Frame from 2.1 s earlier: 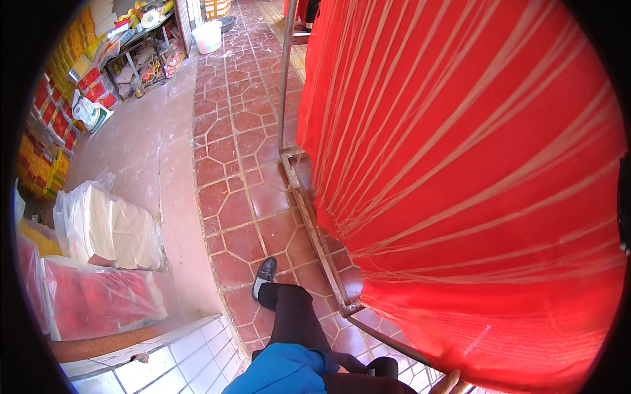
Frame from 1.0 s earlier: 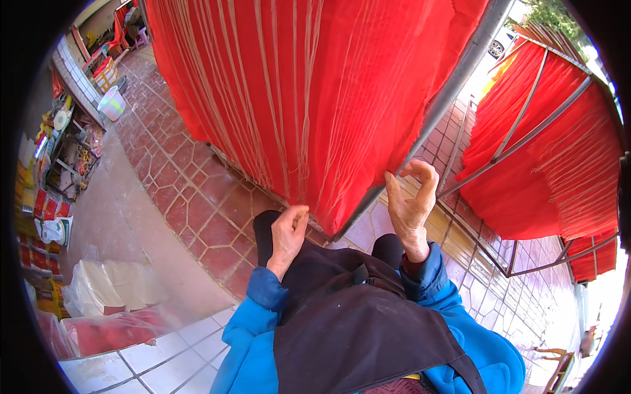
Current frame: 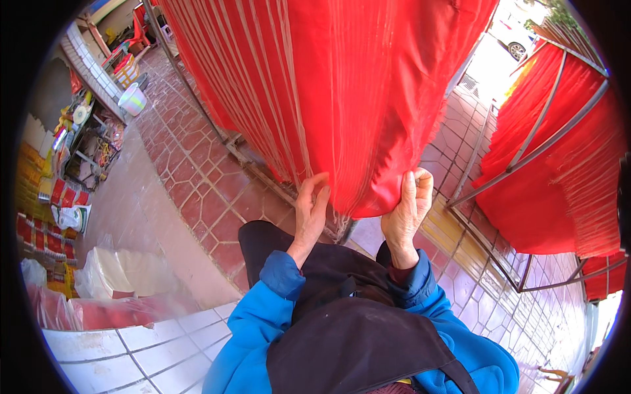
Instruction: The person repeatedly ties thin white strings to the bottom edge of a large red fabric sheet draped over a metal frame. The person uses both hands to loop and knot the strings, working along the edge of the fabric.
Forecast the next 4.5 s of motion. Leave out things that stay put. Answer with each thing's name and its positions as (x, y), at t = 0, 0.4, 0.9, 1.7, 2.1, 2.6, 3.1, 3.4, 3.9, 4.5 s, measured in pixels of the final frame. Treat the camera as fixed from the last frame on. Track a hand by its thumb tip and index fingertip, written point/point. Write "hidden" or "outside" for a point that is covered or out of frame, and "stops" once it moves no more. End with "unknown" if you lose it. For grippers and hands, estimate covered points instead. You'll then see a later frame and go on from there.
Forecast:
large red fabric sheet: (330, 89) (328, 103) (319, 102) (327, 98) (303, 43) (288, 30) (286, 27) (320, 97) (347, 122) (324, 115)
thin white string strand: hidden (334, 112) (315, 115) (299, 125) (232, 116) (232, 250) (212, 254) (247, 243) (254, 234) (224, 240)
left hand: (327, 187)/(326, 176) (329, 180)/(328, 166) (296, 175)/(302, 176) (264, 190)/(270, 190) (181, 199)/(189, 198) (100, 230)/(103, 220) (81, 254)/(81, 243) (166, 232)/(167, 229) (173, 242)/(176, 239) (142, 237)/(145, 240)
right hand: (408, 174)/(414, 175) (368, 207)/(386, 187) (368, 209)/(362, 206) (376, 205)/(375, 220) (374, 205)/(375, 216) (372, 204)/(371, 211) (372, 206)/(371, 209) (373, 207)/(374, 212) (382, 207)/(381, 220) (391, 205)/(390, 217)

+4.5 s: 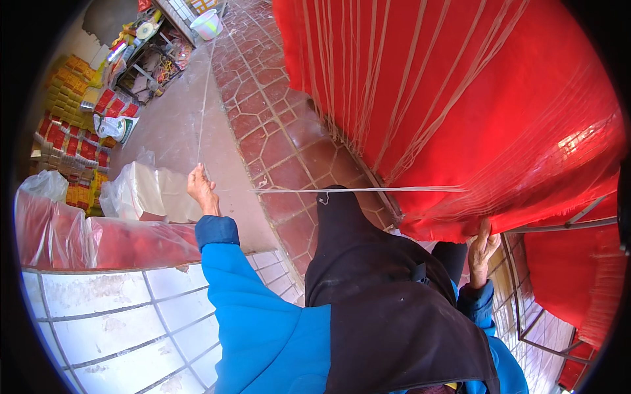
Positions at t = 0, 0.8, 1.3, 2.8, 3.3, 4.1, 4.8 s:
large red fabric sheet: (463, 108) (499, 123) (479, 124) (481, 116) (477, 125) (483, 98) (483, 98)
thin white string strand: (296, 191) (328, 209) (330, 202) (316, 172) (326, 194) (405, 236) (392, 217)
left hand: (199, 164)/(200, 168) (321, 206)/(319, 205) (318, 207)/(316, 206) (236, 187)/(235, 187) (285, 192)/(285, 193) (396, 230)/(394, 233) (355, 210)/(357, 211)
right hand: (486, 220)/(479, 230) (485, 218)/(478, 230) (482, 218)/(477, 232) (481, 217)/(476, 230) (476, 221)/(469, 234) (417, 249)/(421, 221) (438, 234)/(440, 231)

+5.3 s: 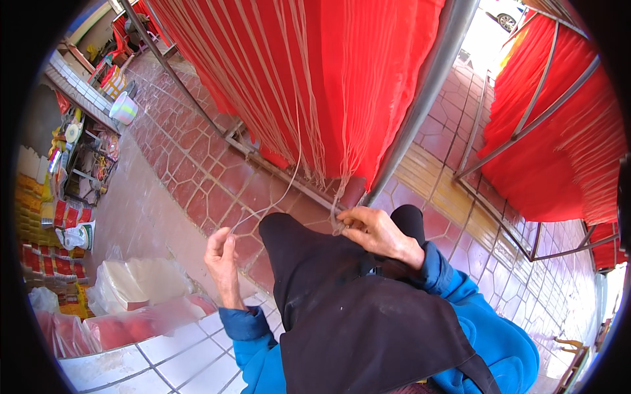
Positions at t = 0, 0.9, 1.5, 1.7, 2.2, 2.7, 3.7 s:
large red fabric sheet: (311, 74) (311, 74) (311, 74) (311, 74) (294, 44) (277, 47) (325, 27)
thin white string strand: (276, 202) (306, 131) hidden hidden hidden hidden hidden
left hand: (231, 239)/(224, 230) (236, 190)/(208, 177) (365, 153)/(357, 136) (374, 143)/(373, 137) (386, 143)/(384, 138) (314, 193)/(313, 193) (361, 121)/(358, 102)
right hand: (348, 230)/(345, 219) (406, 176)/(420, 147) (410, 179)/(412, 166) (410, 179)/(412, 166) (410, 178)/(410, 168) (408, 185)/(417, 156) (412, 148)/(405, 157)

